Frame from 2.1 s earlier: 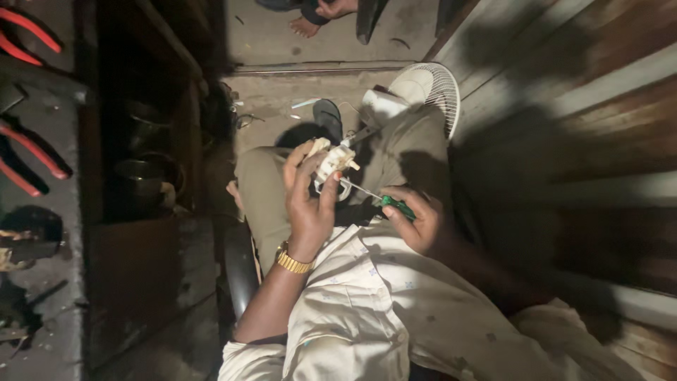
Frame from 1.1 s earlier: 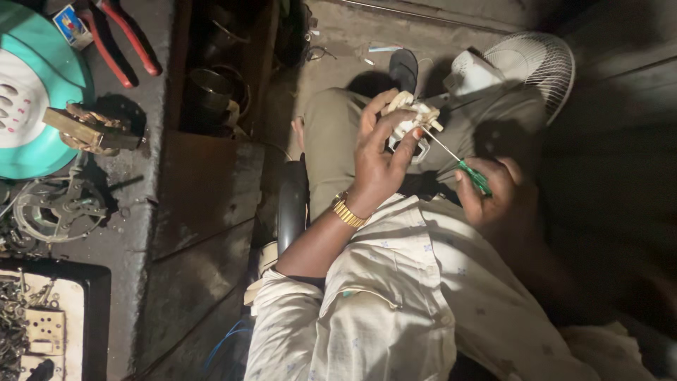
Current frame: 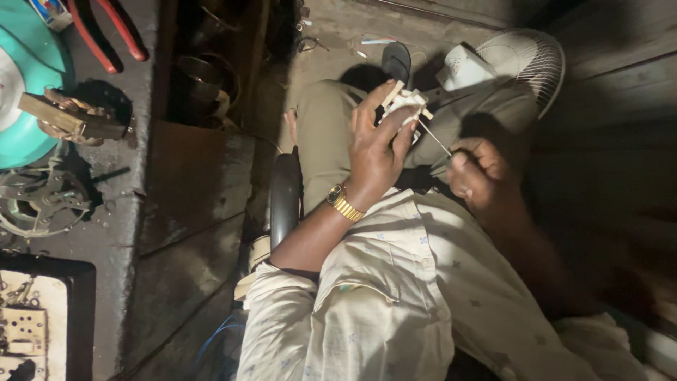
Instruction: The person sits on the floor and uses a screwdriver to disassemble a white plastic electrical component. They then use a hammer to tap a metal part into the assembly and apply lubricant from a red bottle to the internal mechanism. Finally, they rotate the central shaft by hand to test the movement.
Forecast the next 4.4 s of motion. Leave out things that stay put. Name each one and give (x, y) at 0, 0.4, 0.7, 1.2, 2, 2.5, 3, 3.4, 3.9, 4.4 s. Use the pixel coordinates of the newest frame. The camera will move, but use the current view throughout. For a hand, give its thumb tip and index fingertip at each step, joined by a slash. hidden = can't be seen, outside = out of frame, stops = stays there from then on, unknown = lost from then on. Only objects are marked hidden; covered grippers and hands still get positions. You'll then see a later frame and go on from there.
green-handled screwdriver: (450, 155) (457, 157) (459, 156) (458, 154) (462, 153) (455, 146) (463, 152) stops
right hand: (460, 161)/(455, 154) (456, 165)/(464, 162) (456, 162)/(469, 155) (459, 162)/(463, 156) (457, 158)/(470, 152) (462, 154)/(458, 152) (464, 165)/(464, 153) (461, 156)/(473, 149) (468, 150)/(458, 159) (470, 156)/(468, 148)

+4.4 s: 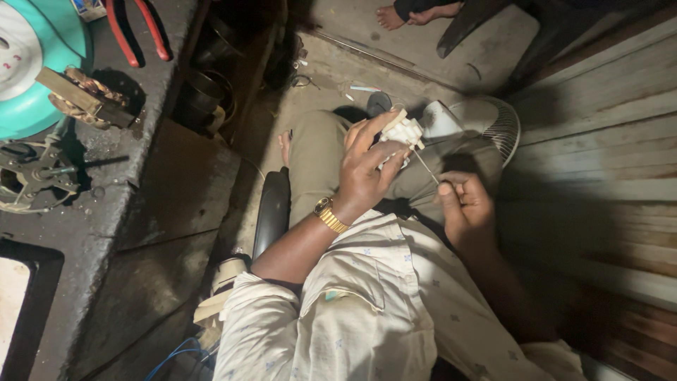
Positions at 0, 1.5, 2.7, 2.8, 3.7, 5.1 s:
motor end housing with white plastic gearbox: (402, 133) (401, 132) (401, 139) (398, 141) (397, 147) (394, 147)
right hand: (443, 188)/(442, 180) (433, 185)/(445, 182) (448, 193)/(473, 178) (445, 196)/(473, 187) (437, 201)/(440, 190) (447, 189)/(461, 175)

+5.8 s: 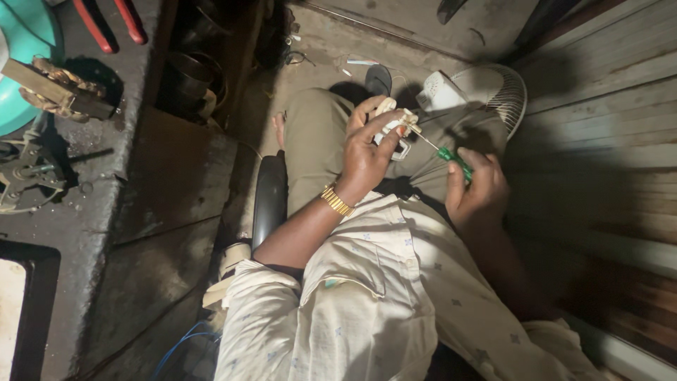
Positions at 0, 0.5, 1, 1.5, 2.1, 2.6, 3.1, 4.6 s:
green-handled screwdriver: (442, 152) (444, 150) (443, 150) (449, 146) (441, 150) (442, 150) (441, 150) (464, 144)
left hand: (399, 131)/(400, 114) (400, 132)/(402, 114) (399, 130)/(398, 111) (398, 129)/(397, 108) (401, 131)/(398, 111) (399, 131)/(398, 110) (398, 131)/(397, 112) (353, 100)/(398, 96)
right hand: (454, 164)/(464, 152) (455, 160)/(469, 142) (444, 165)/(473, 143) (453, 161)/(471, 157) (443, 167)/(460, 158) (449, 164)/(464, 155) (446, 164)/(454, 153) (484, 172)/(477, 150)

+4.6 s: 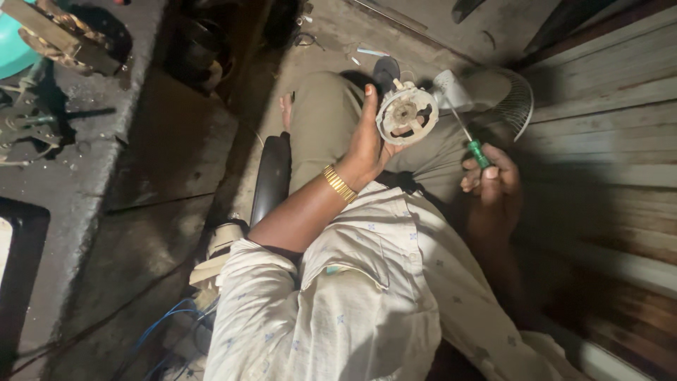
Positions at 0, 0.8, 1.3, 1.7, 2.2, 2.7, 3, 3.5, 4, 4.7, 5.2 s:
green-handled screwdriver: (473, 144) (444, 153) (430, 151) (426, 142) (327, 85) (267, 14) outside outside stops
motor end housing with white plastic gearbox: (407, 113) (411, 103) (397, 99) (366, 99) (302, 99) (273, 113) (284, 93) (284, 102) (296, 98) (370, 119) (381, 121)
green rotor with shaft and metal bracket: (26, 122) (26, 122) (26, 122) (26, 122) (26, 122) (26, 122) (26, 122) (21, 136) (203, 150) (404, 170) (413, 174)
left hand: (368, 87)/(413, 89) (383, 86)/(398, 86) (364, 88)/(375, 72) (323, 82)/(367, 74) (257, 94)/(291, 80) (230, 114)/(257, 96) (240, 102)/(265, 89) (245, 78)/(265, 68) (257, 87)/(277, 75) (344, 109)/(354, 93) (364, 116)/(365, 101)
right hand: (492, 173)/(487, 151) (455, 172)/(453, 163) (450, 168)/(445, 153) (445, 168)/(446, 145) (348, 106)/(343, 86) outside (84, 151)/(6, 118) (16, 131)/outside (243, 182)/(217, 65) (400, 194)/(433, 143) (404, 199)/(449, 142)

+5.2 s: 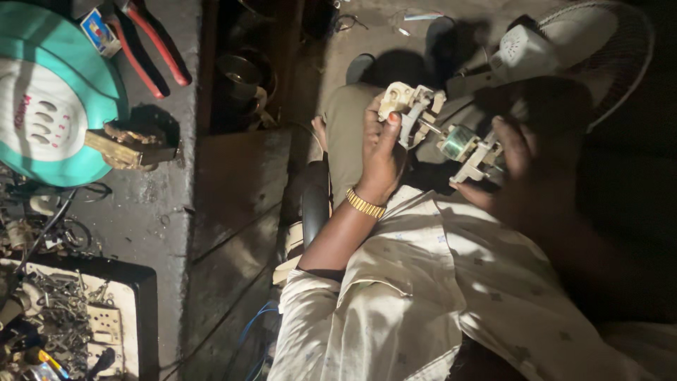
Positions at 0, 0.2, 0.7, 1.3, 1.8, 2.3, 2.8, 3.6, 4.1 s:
green rotor with shaft and metal bracket: (470, 151) (461, 149) (452, 144) (443, 137) (445, 136) (443, 132) (442, 135) stops
left hand: (390, 116)/(391, 93) (383, 113)/(395, 96) (397, 113)/(403, 98) (402, 110)/(404, 100) (405, 113)/(407, 103) (401, 111)/(398, 99) (404, 114)/(397, 99) (409, 115)/(403, 99) (410, 116)/(402, 101)
right hand: (456, 193)/(495, 122) (457, 188)/(482, 129) (451, 181)/(470, 126) (443, 174)/(474, 104) (437, 165)/(471, 97) (424, 173)/(457, 98) (423, 168)/(457, 102) (423, 172)/(459, 106) (422, 173)/(459, 109)

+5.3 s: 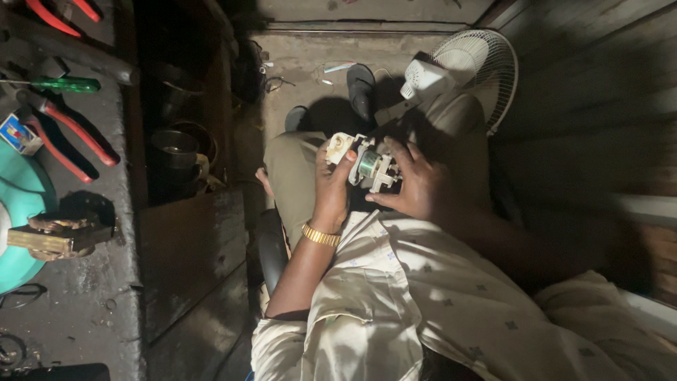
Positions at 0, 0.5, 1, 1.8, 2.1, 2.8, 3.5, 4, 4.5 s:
motor end housing with white plastic gearbox: (348, 155) (348, 154) (348, 154) (349, 154) (352, 153) (348, 139) (301, 146) (247, 177) (253, 167)
green rotor with shaft and metal bracket: (377, 168) (377, 168) (379, 168) (380, 169) (381, 166) (381, 156) (343, 160) (310, 208) (153, 348)
left hand: (350, 155)/(340, 139) (351, 154)/(342, 139) (351, 154)/(342, 139) (352, 153)/(343, 139) (355, 152)/(346, 137) (353, 141)/(343, 127) (300, 150)/(282, 136) (232, 178)/(241, 165) (248, 178)/(253, 166)
right hand: (371, 202)/(390, 139) (371, 202)/(390, 138) (372, 201)/(392, 140) (375, 201)/(394, 139) (376, 199)/(395, 136) (372, 186)/(379, 130) (355, 188)/(343, 138) (337, 233)/(295, 184) (180, 309)/(113, 357)

